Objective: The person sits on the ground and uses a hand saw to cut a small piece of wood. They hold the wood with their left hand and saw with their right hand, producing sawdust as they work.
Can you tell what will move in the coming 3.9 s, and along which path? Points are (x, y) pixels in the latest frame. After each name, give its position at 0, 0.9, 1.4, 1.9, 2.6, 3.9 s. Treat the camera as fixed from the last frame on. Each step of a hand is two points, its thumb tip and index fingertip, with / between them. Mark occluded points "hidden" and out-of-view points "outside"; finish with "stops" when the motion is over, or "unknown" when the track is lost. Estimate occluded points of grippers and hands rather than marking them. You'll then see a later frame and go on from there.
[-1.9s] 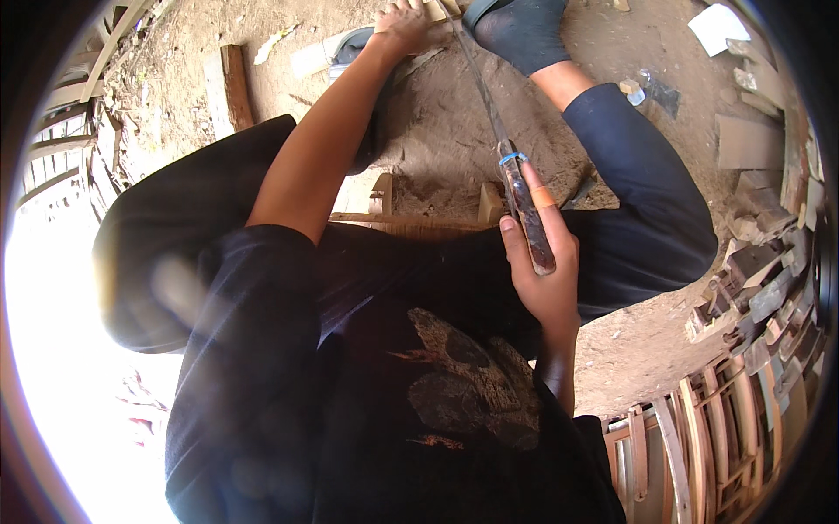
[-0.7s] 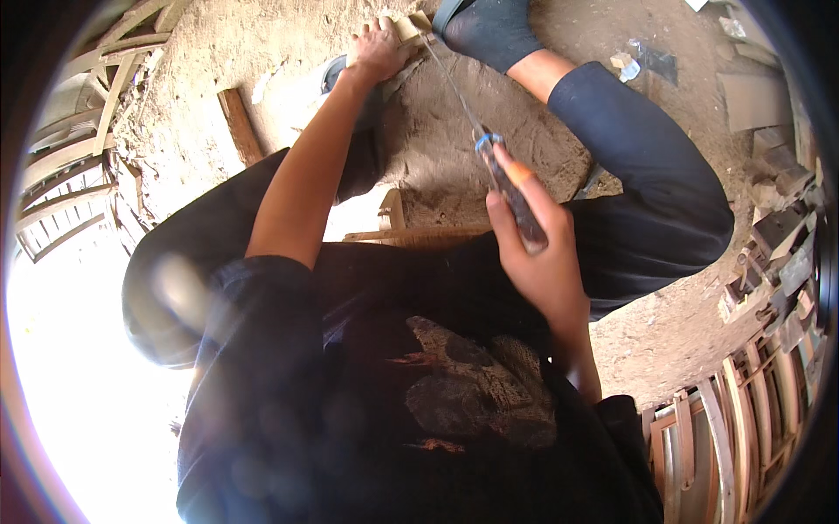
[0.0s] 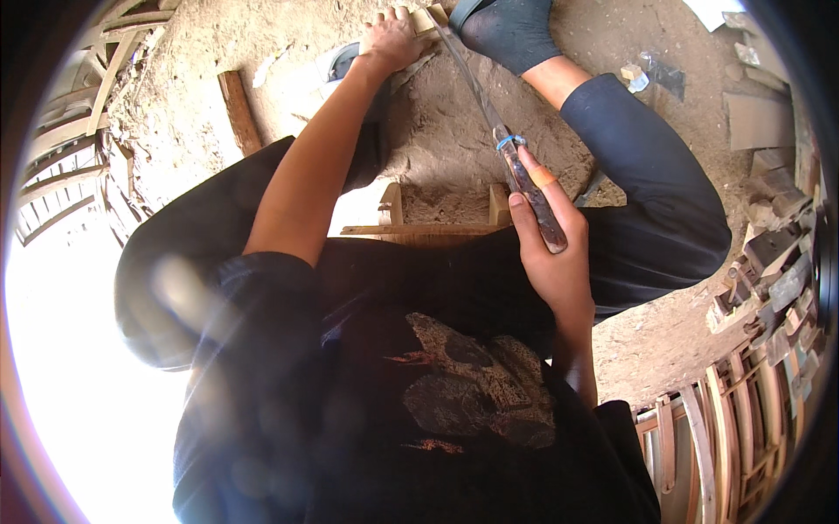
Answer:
hand saw with brown handle: (502, 132) (514, 185) (499, 135) (529, 179) (520, 167) (513, 135)
right hand: (520, 215)/(527, 170) (531, 254)/(540, 209) (519, 220)/(526, 174) (550, 253)/(556, 203) (535, 243)/(542, 191) (528, 227)/(536, 172)

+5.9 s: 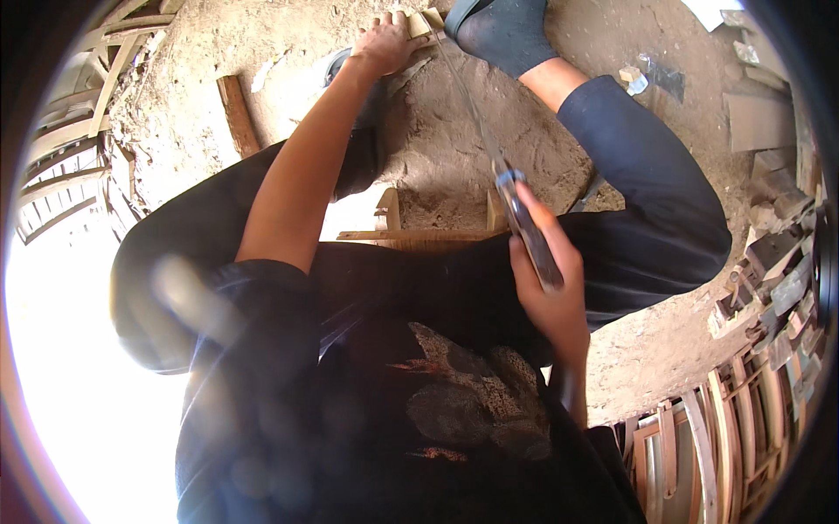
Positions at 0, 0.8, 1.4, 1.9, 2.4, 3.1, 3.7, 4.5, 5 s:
hand saw with brown handle: (499, 161) (511, 151) (508, 164) (531, 176) (504, 156) (506, 142) (510, 174) (493, 125) (500, 180)
left hand: (431, 38)/(399, 12) (429, 37)/(405, 26) (398, 43)/(412, 22) (431, 39)/(425, 19) (411, 34)/(412, 28) (418, 33)/(428, 28) (412, 37)/(421, 30) (415, 44)/(419, 20) (436, 31)/(410, 2)
right hand: (531, 256)/(535, 201) (535, 244)/(539, 191) (537, 252)/(536, 197) (552, 255)/(556, 202) (525, 239)/(531, 184) (524, 232)/(531, 178) (524, 253)/(532, 198) (513, 201)/(513, 147) (518, 258)/(524, 207)

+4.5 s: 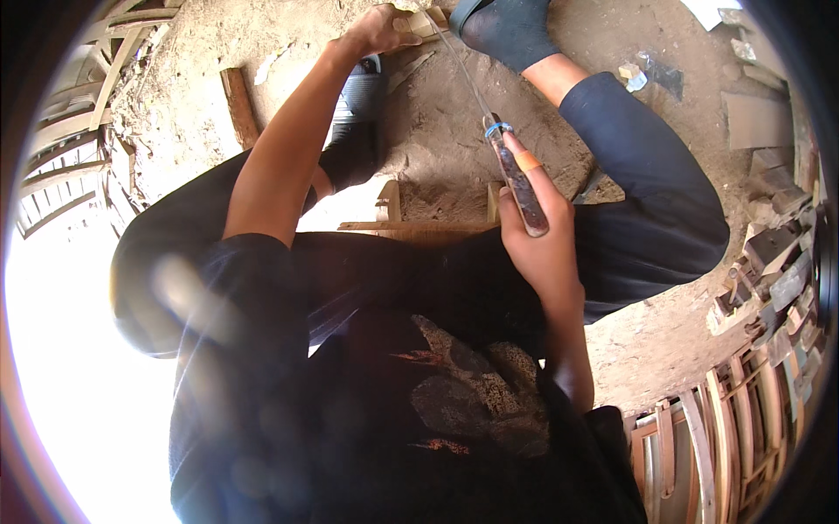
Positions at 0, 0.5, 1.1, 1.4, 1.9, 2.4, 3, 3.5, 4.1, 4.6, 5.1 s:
hand saw with brown handle: (492, 122) (500, 176) (497, 135) (492, 124) (505, 135) (498, 129) (487, 119) (496, 187) (489, 173) (477, 147) (500, 191)
left hand: (413, 44)/(417, 21) (434, 31)/(408, 2) (431, 38)/(402, 12) (436, 37)/(406, 11) (425, 33)/(399, 7) (422, 31)/(407, 21) (420, 37)/(405, 9) (430, 44)/(401, 8) (427, 44)/(402, 5) (430, 43)/(400, 5) (434, 48)/(408, 5)
right hand: (512, 197)/(512, 144) (518, 253)/(523, 202) (520, 219)/(521, 160) (513, 216)/(513, 157) (528, 207)/(531, 155) (513, 204)/(520, 151) (509, 197)/(517, 141) (505, 276)/(523, 225) (509, 250)/(517, 210) (497, 227)/(505, 188) (515, 272)/(530, 229)

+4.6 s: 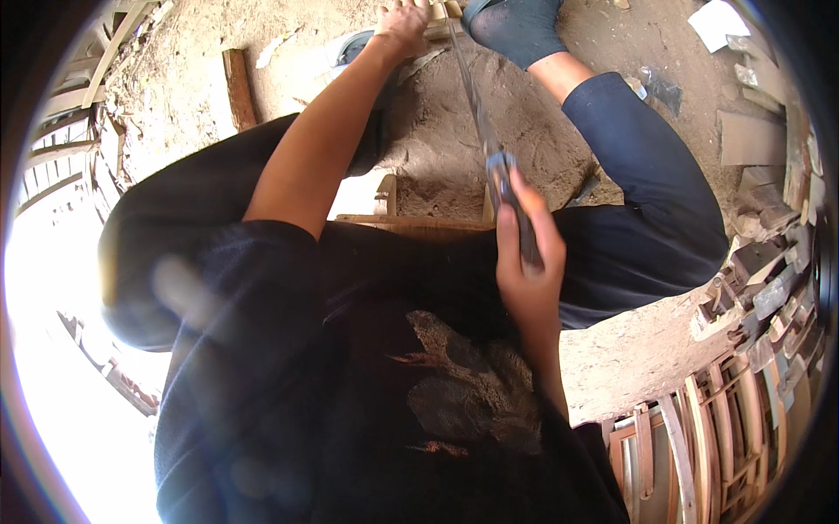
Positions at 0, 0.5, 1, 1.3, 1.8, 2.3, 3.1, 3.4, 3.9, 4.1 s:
hand saw with brown handle: (493, 145) (514, 189) (497, 129) (495, 137) (505, 162) (515, 142) (503, 152) (499, 132) (515, 177) (493, 138)
small pale wood block: (437, 12) (442, 15) (434, 14) (435, 12) (414, 12) (437, 17) (439, 18) (436, 19) (438, 18) (428, 19)
left hand: (443, 42)/(417, 2) (446, 47)/(425, 2) (441, 42)/(415, 2) (439, 39)/(416, 4) (414, 41)/outside (443, 41)/(417, 5) (441, 46)/(419, 5) (439, 45)/(419, 4) (443, 40)/(416, 3) (422, 43)/(405, 5)
right hand: (506, 225)/(516, 188) (524, 269)/(541, 228) (509, 212)/(519, 172) (510, 207)/(517, 166) (518, 229)/(527, 188) (539, 217)/(547, 174) (520, 230)/(526, 188) (515, 213)/(522, 169) (527, 240)/(538, 199) (509, 215)/(516, 171)

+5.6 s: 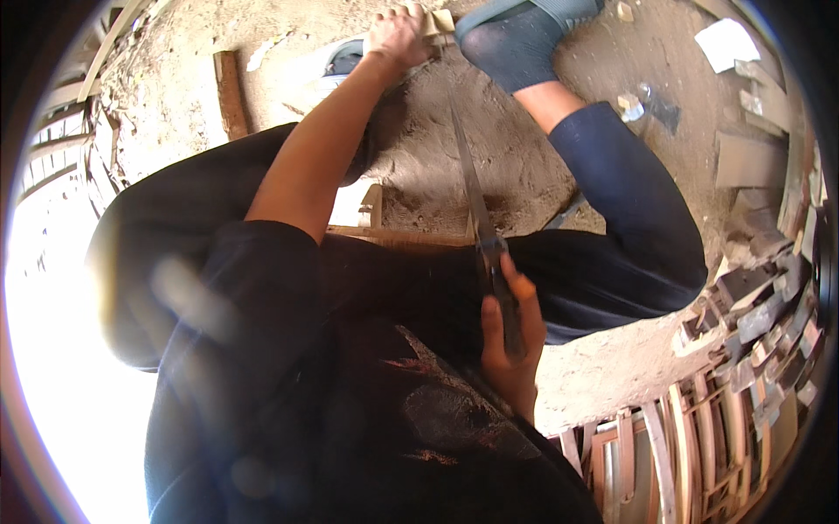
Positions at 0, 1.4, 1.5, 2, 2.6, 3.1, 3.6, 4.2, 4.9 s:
hand saw with brown handle: (482, 223) (495, 136) (492, 138) (491, 113) (517, 106) (517, 105) (516, 104) stops
small pale wood block: (431, 24) (428, 16) (424, 14) outside outside outside outside outside outside
left hand: (430, 41)/(411, 9) (445, 46)/(410, 0) (436, 38)/(407, 7) outside outside outside outside outside outside
right hand: (488, 297)/(504, 255) (510, 194)/(519, 156) (507, 197)/(517, 158) (509, 200)/(525, 158) (523, 178)/(538, 143) (519, 173)/(534, 142) (518, 171)/(532, 142) (518, 169)/(532, 140) (513, 169)/(531, 134)

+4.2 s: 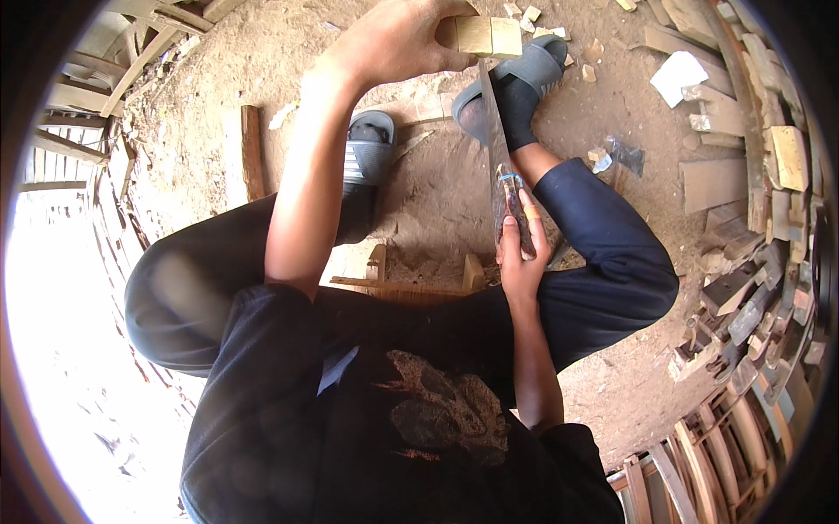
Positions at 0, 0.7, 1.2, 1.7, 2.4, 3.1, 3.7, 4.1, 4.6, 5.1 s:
small pale wood block: (476, 35) (482, 47) (486, 54) (487, 56) (480, 57) (480, 54) (472, 53) (470, 54) (467, 53) (438, 78)
left hand: (463, 58)/(468, 16) (473, 72)/(476, 32) (472, 76)/(479, 38) (472, 77)/(481, 37) (465, 79)/(472, 41) (466, 76)/(467, 45) (459, 75)/(458, 46) (456, 76)/(454, 49) (455, 73)/(448, 51) (439, 88)/(433, 70)
right hand: (507, 221)/(517, 196) (503, 220)/(516, 190) (502, 222)/(516, 188) (485, 224)/(506, 187) (500, 221)/(517, 191) (524, 210)/(521, 215) (523, 209)/(518, 215) (522, 210)/(516, 205) (520, 210)/(513, 208) (531, 218)/(526, 241)

